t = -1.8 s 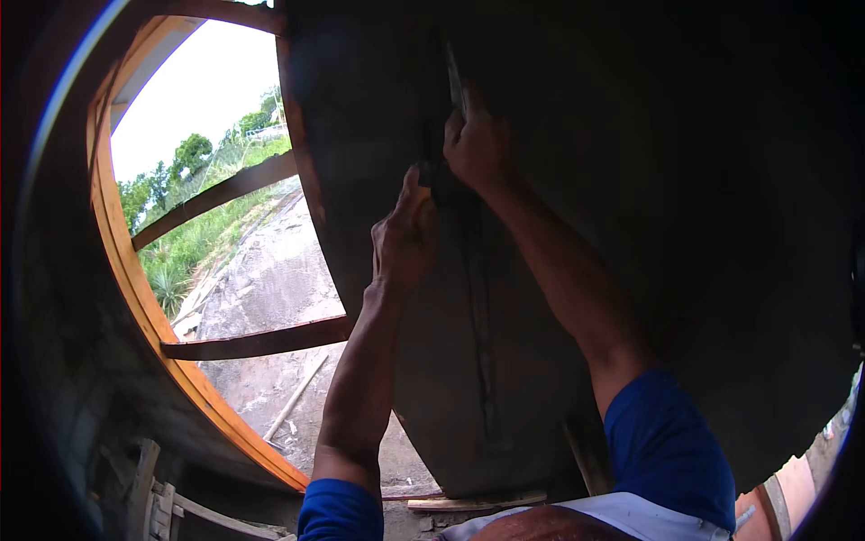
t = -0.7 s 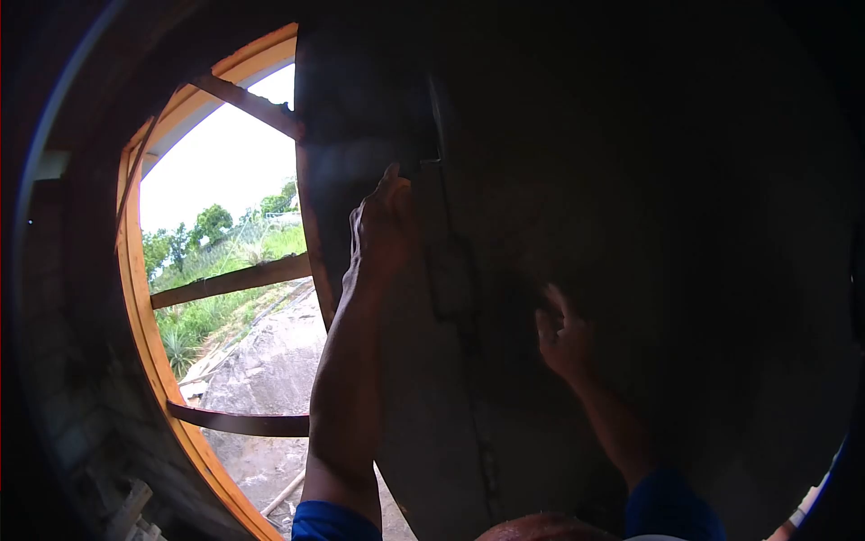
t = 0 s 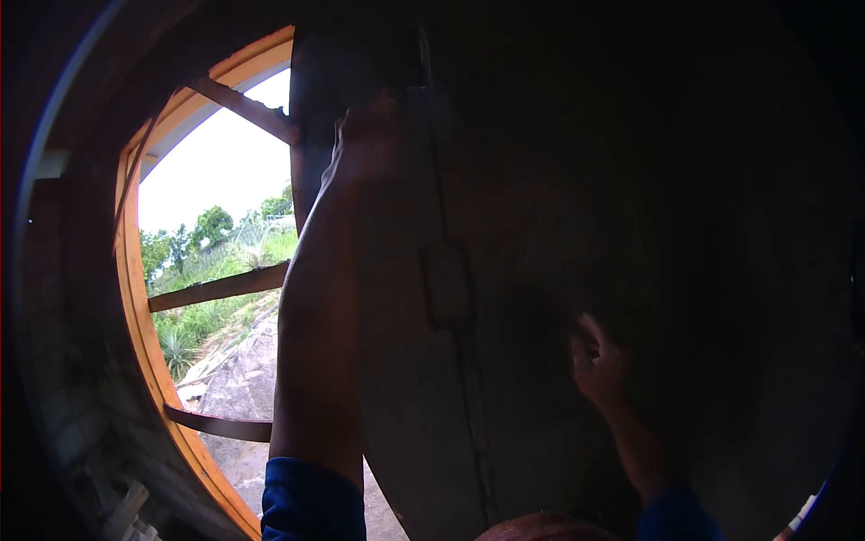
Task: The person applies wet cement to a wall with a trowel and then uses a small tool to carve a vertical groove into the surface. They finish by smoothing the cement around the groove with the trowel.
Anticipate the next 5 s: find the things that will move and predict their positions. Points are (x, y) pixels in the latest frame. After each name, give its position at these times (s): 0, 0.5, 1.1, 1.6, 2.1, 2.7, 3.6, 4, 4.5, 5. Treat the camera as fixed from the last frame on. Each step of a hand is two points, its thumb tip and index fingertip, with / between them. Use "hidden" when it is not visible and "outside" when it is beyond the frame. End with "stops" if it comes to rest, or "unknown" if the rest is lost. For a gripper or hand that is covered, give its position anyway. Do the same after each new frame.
steel trowel with yellow and black handle: (420, 84) (417, 31) (389, 270) (410, 309) (425, 306) (427, 302) (414, 188) (412, 128) (403, 53) (403, 27)
left hand: (391, 118)/(395, 106) (393, 62)/(392, 58) (364, 322)/(355, 286) (378, 365)/(372, 333) (395, 355)/(387, 324) (397, 347)/(387, 316) (381, 227)/(376, 206) (379, 156)/(374, 138) (361, 92)/(357, 86) (372, 41)/(375, 48)
right hand: (575, 340)/(584, 317) (615, 344)/(624, 324) (612, 419)/(621, 401) (597, 440)/(605, 422) (610, 446)/(618, 429) (595, 446)/(604, 428) (596, 436)/(605, 419) (603, 427)/(614, 409) (620, 418)/(633, 399) (633, 413)/(644, 397)

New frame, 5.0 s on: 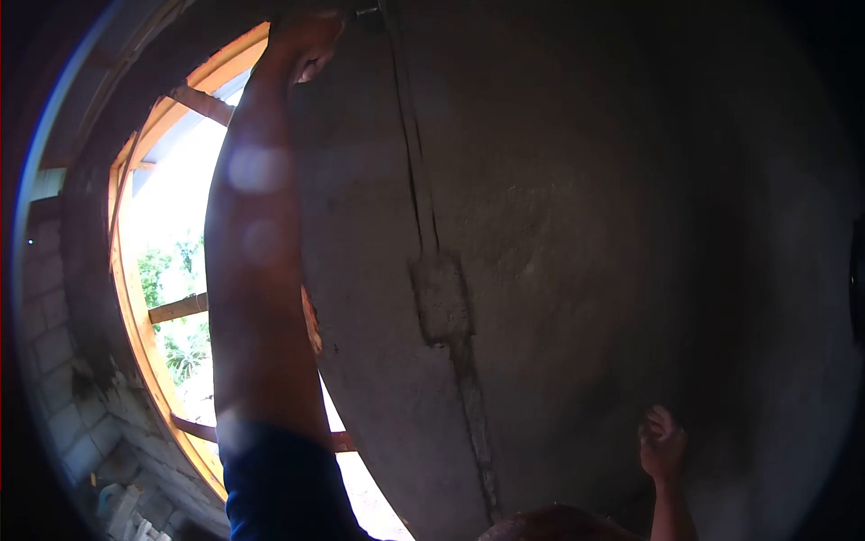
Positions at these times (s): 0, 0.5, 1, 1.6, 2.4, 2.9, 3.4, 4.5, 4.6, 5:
steel trowel with yellow and black handle: (373, 11) (372, 97) (395, 288) (463, 380) (462, 309) (440, 208) (419, 117) (424, 14) (433, 11) outside
left hand: (338, 30)/(344, 37) (326, 113)/(322, 105) (349, 327)/(335, 298) (432, 473)/(415, 435) (443, 396)/(426, 358) (421, 297)/(413, 266) (399, 180)/(389, 157) (398, 26)/(382, 32) (403, 23)/(389, 25) (419, 9)/(405, 1)
right hand: (643, 428)/(655, 410) (605, 452)/(614, 430) (557, 456)/(564, 430) (452, 402)/(472, 399) (464, 293)/(476, 304) (449, 190)/(462, 196) (424, 99)/(441, 100) (517, 50)/(529, 36) (544, 56)/(554, 45) (597, 69)/(600, 60)

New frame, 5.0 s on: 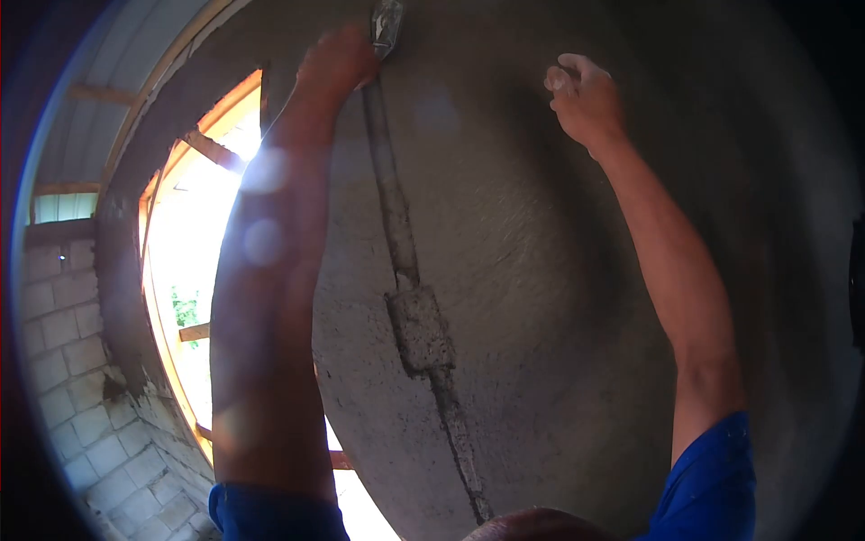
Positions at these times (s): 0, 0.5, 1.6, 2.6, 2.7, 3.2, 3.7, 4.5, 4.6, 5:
steel trowel with yellow and black handle: (384, 35) (289, 150) (314, 87) (315, 138) (341, 224) (411, 362) (401, 342) (325, 77) (323, 78) (327, 64)
left hand: (360, 51)/(351, 44) (268, 220)/(276, 221) (289, 137)/(292, 132) (287, 195)/(282, 169) (313, 280)/(302, 246) (400, 444)/(383, 413) (381, 430)/(361, 395) (305, 121)/(316, 117) (302, 114)/(313, 115) (302, 96)/(311, 94)
right hand: (554, 74)/(564, 63) (559, 138)/(570, 127) (633, 167)/(638, 153) (648, 243)/(657, 225) (605, 274)/(613, 251) (414, 355)/(421, 344) (410, 335)/(417, 325) (692, 372)/(731, 316) (727, 354)/(761, 307) (801, 298)/(824, 271)

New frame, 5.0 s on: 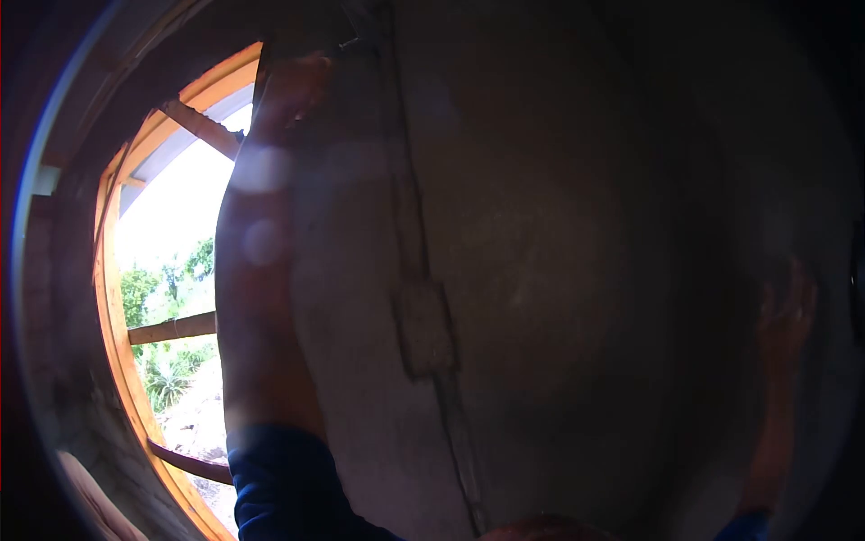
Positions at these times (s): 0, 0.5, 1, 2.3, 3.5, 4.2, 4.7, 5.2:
steel trowel with yellow and black handle: (361, 37) (361, 18) (389, 18) (357, 16) (390, 5) (220, 219) outside hidden
left hand: (327, 63)/(333, 66) (329, 30)/(328, 23) (359, 21)/(351, 24) (322, 47)/(322, 42) (360, 5)/(351, 5) (239, 344)/(242, 346) outside unknown
right hand: (778, 286)/(796, 262) (772, 274)/(790, 248) (774, 276)/(789, 247) (771, 278)/(790, 249) (772, 279)/(791, 250) (715, 327)/(736, 291) outside unknown

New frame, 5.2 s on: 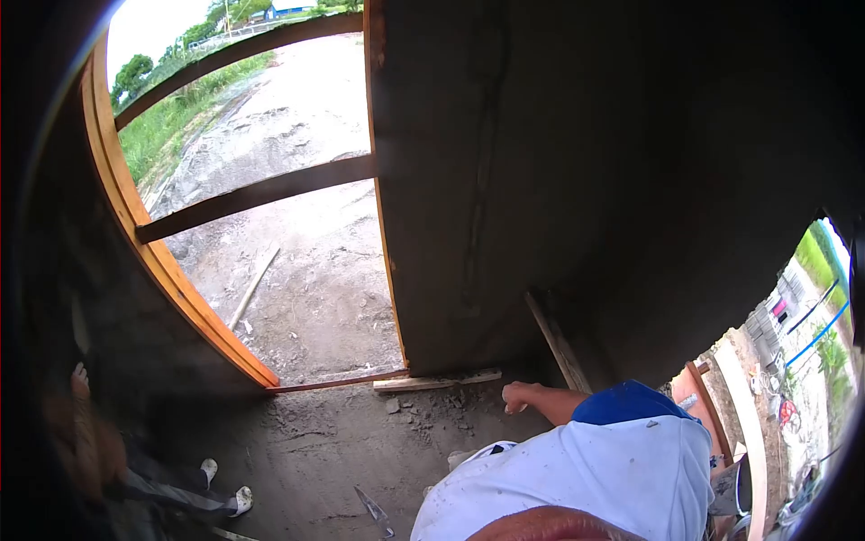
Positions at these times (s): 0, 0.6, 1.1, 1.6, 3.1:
steel trowel with yellow and black handle: (423, 454) (397, 534) (388, 531) outside outside

